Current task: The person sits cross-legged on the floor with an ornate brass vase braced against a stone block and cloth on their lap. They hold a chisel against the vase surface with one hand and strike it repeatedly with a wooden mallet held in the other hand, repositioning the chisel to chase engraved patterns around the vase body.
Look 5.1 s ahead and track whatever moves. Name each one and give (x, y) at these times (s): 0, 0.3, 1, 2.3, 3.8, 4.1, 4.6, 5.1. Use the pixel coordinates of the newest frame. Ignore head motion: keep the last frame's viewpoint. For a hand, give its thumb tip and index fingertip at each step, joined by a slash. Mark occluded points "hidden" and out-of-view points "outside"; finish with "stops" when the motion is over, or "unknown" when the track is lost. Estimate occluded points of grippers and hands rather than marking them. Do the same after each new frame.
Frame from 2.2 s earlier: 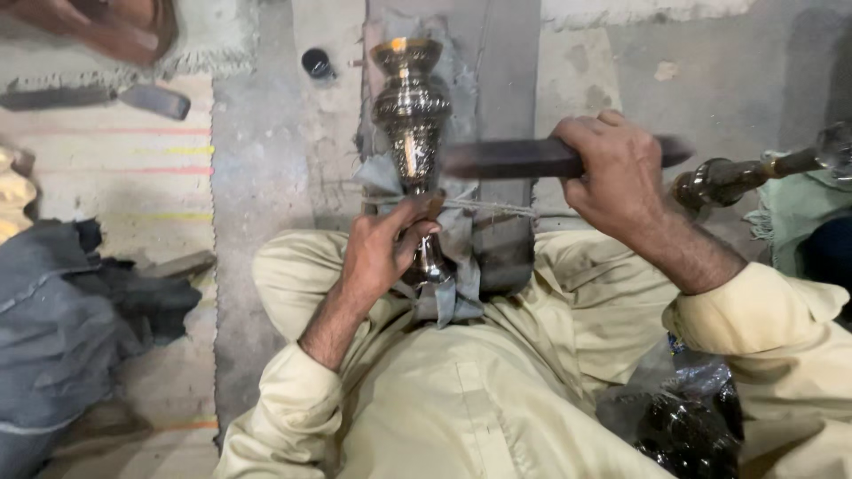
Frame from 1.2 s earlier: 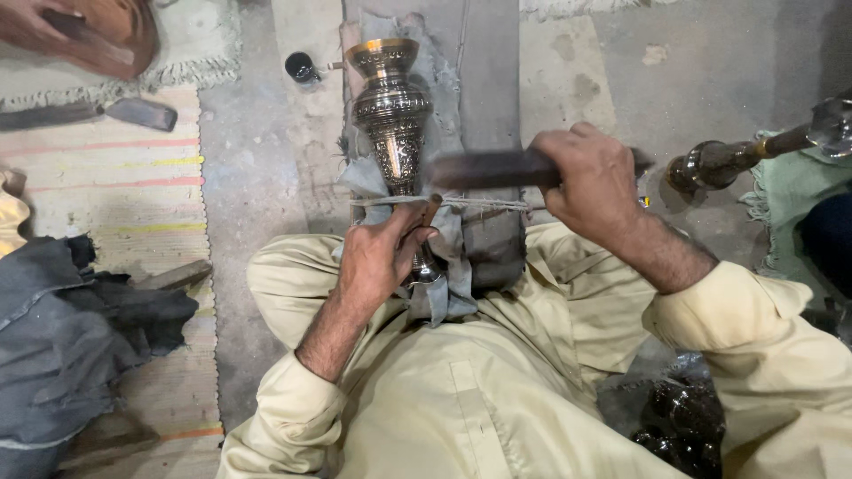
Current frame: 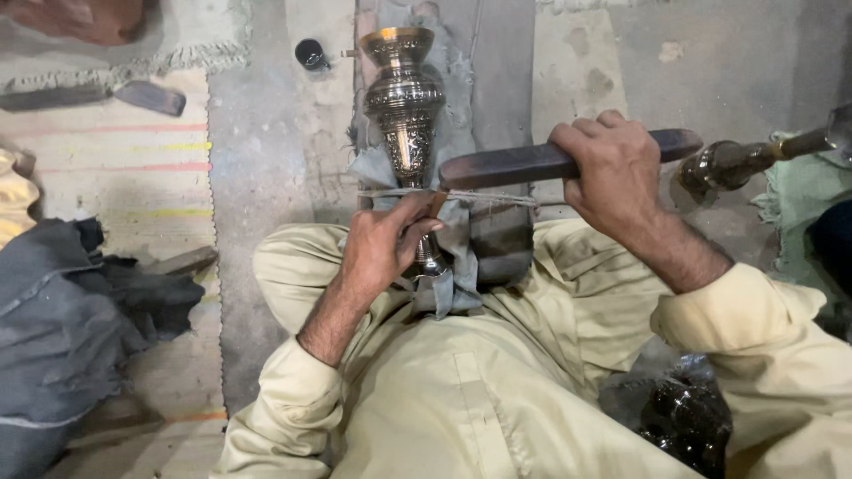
dark wooden mallet stick: (570, 160) (576, 163) (474, 180) (406, 198) (565, 251) (537, 247) (498, 239) (390, 251)
small chisel with red band: (430, 216) (416, 220) (349, 242) (252, 261) (403, 278) (365, 281) (323, 275) (207, 303)
left hand: (437, 220)/(433, 193) (424, 224)/(418, 192) (361, 248)/(351, 220) (265, 263)/(252, 241) (409, 291)/(405, 259) (379, 287)/(374, 254) (328, 288)/(325, 253) (227, 312)/(214, 274)
right hand: (574, 165)/(561, 146) (574, 163)/(555, 150) (480, 177)/(467, 165) (410, 213)/(387, 186) (569, 259)/(555, 236) (546, 255)/(529, 229) (505, 242)/(487, 221) (390, 247)/(369, 237)

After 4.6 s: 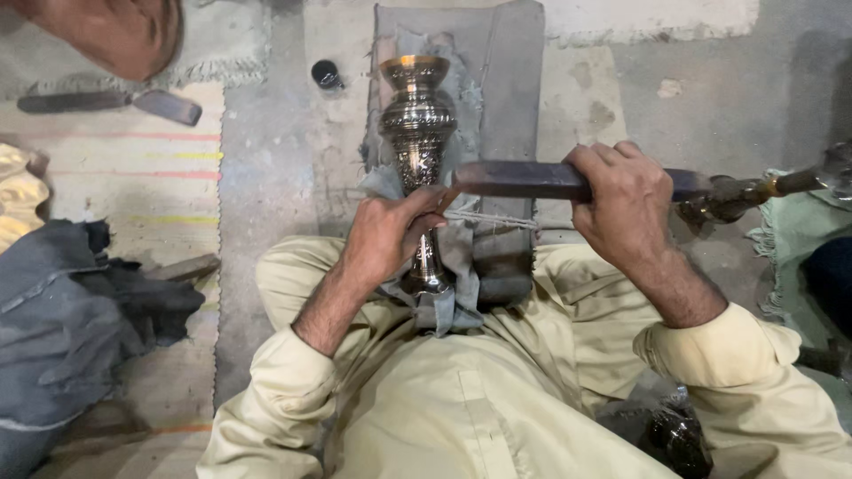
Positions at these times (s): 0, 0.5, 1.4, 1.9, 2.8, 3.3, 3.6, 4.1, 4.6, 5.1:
dark wooden mallet stick: (583, 182) (509, 183) (268, 181) (244, 310) (282, 238) (330, 213) (307, 224) (320, 239) (294, 140) (365, 223)
small chisel with red band: (438, 210) (351, 226) (209, 255) (165, 260) (154, 250) (163, 229) (221, 278) (148, 291) (157, 200) (130, 261)
ornate engraved brass vase: (421, 170) (421, 170) (421, 170) (421, 170) (242, 141) (270, 126) (270, 131) (266, 155) stops
grey rope loop: (457, 216) (457, 216) (457, 216) (457, 216) (457, 216) (457, 216) (457, 216) (457, 216) (298, 182) (316, 190)
left hand: (441, 222)/(441, 192) (365, 234)/(361, 201) (218, 256)/(205, 233) (179, 269)/(168, 246) (169, 255)/(161, 222) (161, 233)/(182, 218) (246, 284)/(214, 242) (192, 302)/(171, 243) (184, 188)/(187, 175) (172, 289)/(160, 246)
right hand: (587, 186)/(577, 167) (506, 181)/(494, 170) (277, 188)/(261, 167) (244, 335)/(253, 297) (240, 288)/(270, 225) (295, 260)/(330, 235) (270, 278)/(315, 231) (294, 281)/(319, 260) (273, 191)/(298, 182) (324, 255)/(350, 232)

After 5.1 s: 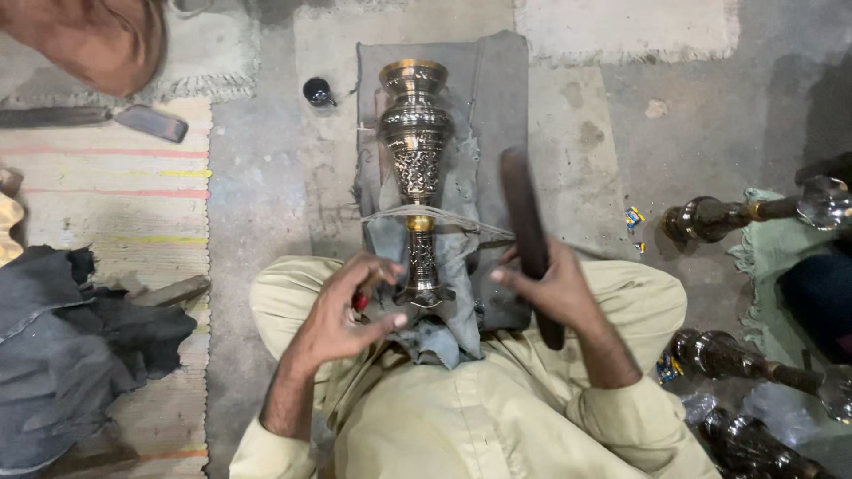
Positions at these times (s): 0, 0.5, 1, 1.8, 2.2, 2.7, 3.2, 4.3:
dark wooden mallet stick: (531, 247) (476, 248) (474, 274) (516, 282) (546, 287) (566, 263) (582, 226) (590, 189)
small chisel with red band: (363, 290) (381, 314) (371, 325) (393, 236) (439, 239) (483, 257) (486, 257) (468, 257)
left hand: (397, 314)/(393, 277) (391, 309)/(412, 277) (395, 320)/(408, 295) (410, 250)/(403, 218) (459, 257)/(454, 223) (489, 279)/(486, 238) (492, 279)/(486, 242) (473, 279)/(469, 238)
right hand: (495, 276)/(509, 255) (459, 287)/(467, 267) (453, 324)/(468, 284) (496, 303)/(497, 287) (525, 308)/(526, 291) (556, 297)/(553, 271) (593, 250)/(592, 219) (581, 227)/(596, 203)

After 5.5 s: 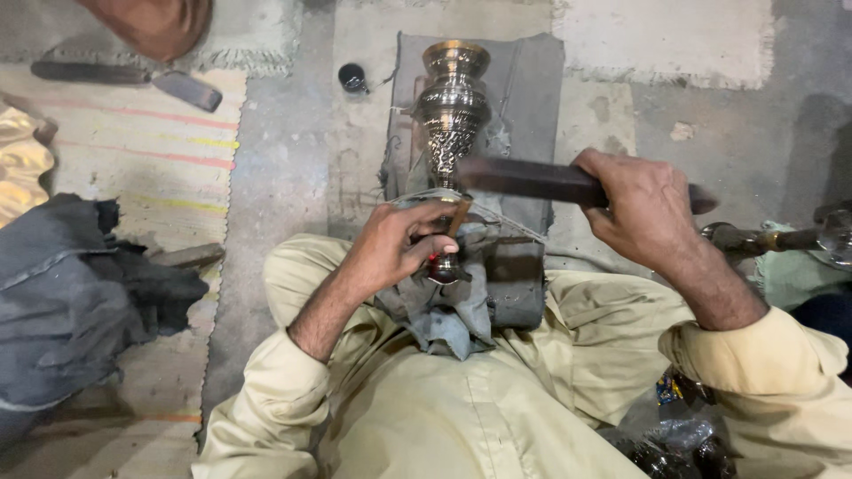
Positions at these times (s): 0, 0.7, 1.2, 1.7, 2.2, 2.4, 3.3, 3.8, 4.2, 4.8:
dark wooden mallet stick: (586, 186) (565, 174) (552, 150) (522, 176) (514, 147) (524, 144) (512, 140) (547, 155) (557, 178) (563, 181)
small chisel with red band: (454, 228) (432, 227) (421, 225) (392, 215) (406, 227) (407, 225) (398, 230) (397, 227) (428, 236) (430, 238)
left hand: (457, 245)/(461, 199) (433, 243)/(433, 204) (417, 237)/(421, 205) (397, 222)/(393, 197) (405, 235)/(406, 202) (409, 238)/(409, 206) (394, 239)/(397, 211) (399, 230)/(400, 201) (431, 252)/(431, 218) (432, 252)/(432, 218)
right hand: (589, 199)/(582, 175) (575, 182)/(555, 155) (554, 167)/(538, 135) (524, 210)/(532, 172) (520, 170)/(524, 140) (529, 160)/(515, 132) (516, 155)/(499, 129) (539, 171)/(526, 146) (553, 189)/(546, 167) (570, 185)/(554, 164)

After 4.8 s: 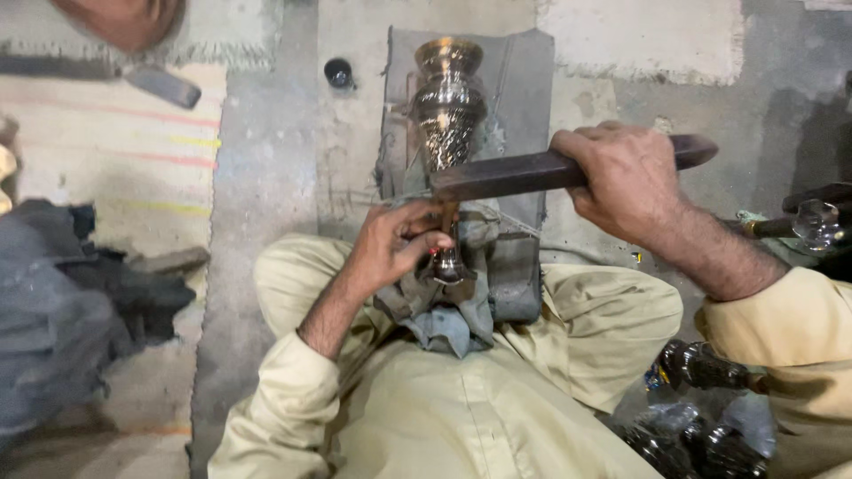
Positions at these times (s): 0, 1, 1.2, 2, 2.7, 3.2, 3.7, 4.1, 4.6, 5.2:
dark wooden mallet stick: (572, 168) (579, 180) (588, 148) (596, 179) (607, 173) (592, 206) (603, 208) (634, 169) (619, 191) (597, 226)
small chisel with red band: (445, 226) (465, 225) (470, 227) (481, 229) (478, 226) (512, 229) (518, 229) (520, 227) (513, 228) (531, 233)
left hand: (448, 239)/(446, 206) (467, 243)/(465, 204) (476, 242)/(471, 204) (482, 245)/(477, 210) (481, 238)/(476, 204) (512, 244)/(516, 208) (518, 247)/(516, 215) (519, 247)/(518, 212) (516, 246)/(515, 211) (533, 248)/(531, 218)
right hand: (579, 171)/(564, 152) (581, 196)/(578, 171) (564, 189)/(579, 175) (589, 191)/(597, 176) (610, 179)/(610, 166) (590, 224)/(594, 200) (608, 218)/(606, 201) (602, 204)/(617, 195) (603, 214)/(617, 203) (599, 244)/(603, 225)

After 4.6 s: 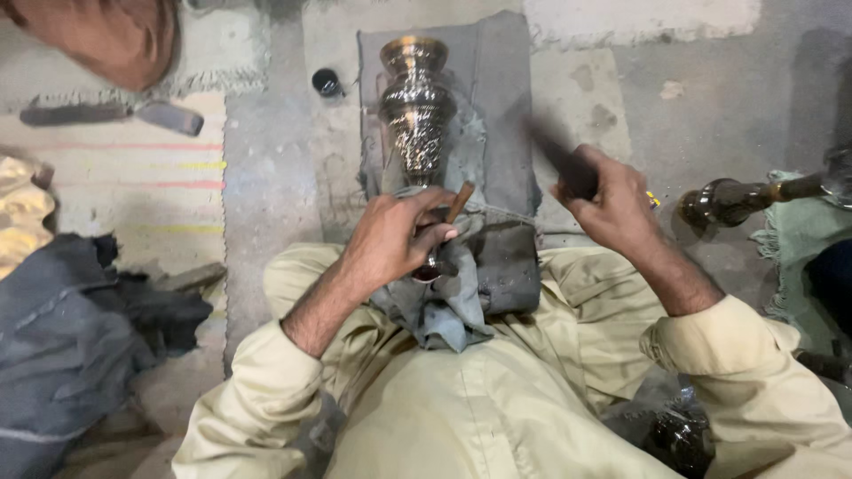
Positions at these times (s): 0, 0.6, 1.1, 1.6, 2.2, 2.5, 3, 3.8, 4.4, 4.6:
dark wooden mallet stick: (570, 165) (557, 204) (574, 164) (573, 191) (596, 148) (581, 192) (564, 201) (571, 196) (574, 168) (577, 150)
small chisel with red band: (450, 216) (467, 218) (482, 216) (486, 212) (484, 207) (481, 210) (444, 192) (473, 215) (468, 212) (462, 212)
left hand: (453, 233)/(451, 198) (470, 234)/(466, 204) (479, 232)/(478, 201) (483, 229)/(479, 198) (485, 225)/(481, 197) (484, 225)/(483, 196) (451, 208)/(441, 176) (475, 232)/(472, 199) (474, 230)/(468, 196) (464, 230)/(461, 196)
right hand: (555, 191)/(570, 178) (561, 224)/(564, 202) (562, 195)/(573, 180) (577, 202)/(574, 184) (569, 189)/(583, 180) (586, 202)/(582, 181) (575, 222)/(578, 202) (578, 210)/(572, 183) (573, 191)/(587, 169) (572, 187)/(583, 170)

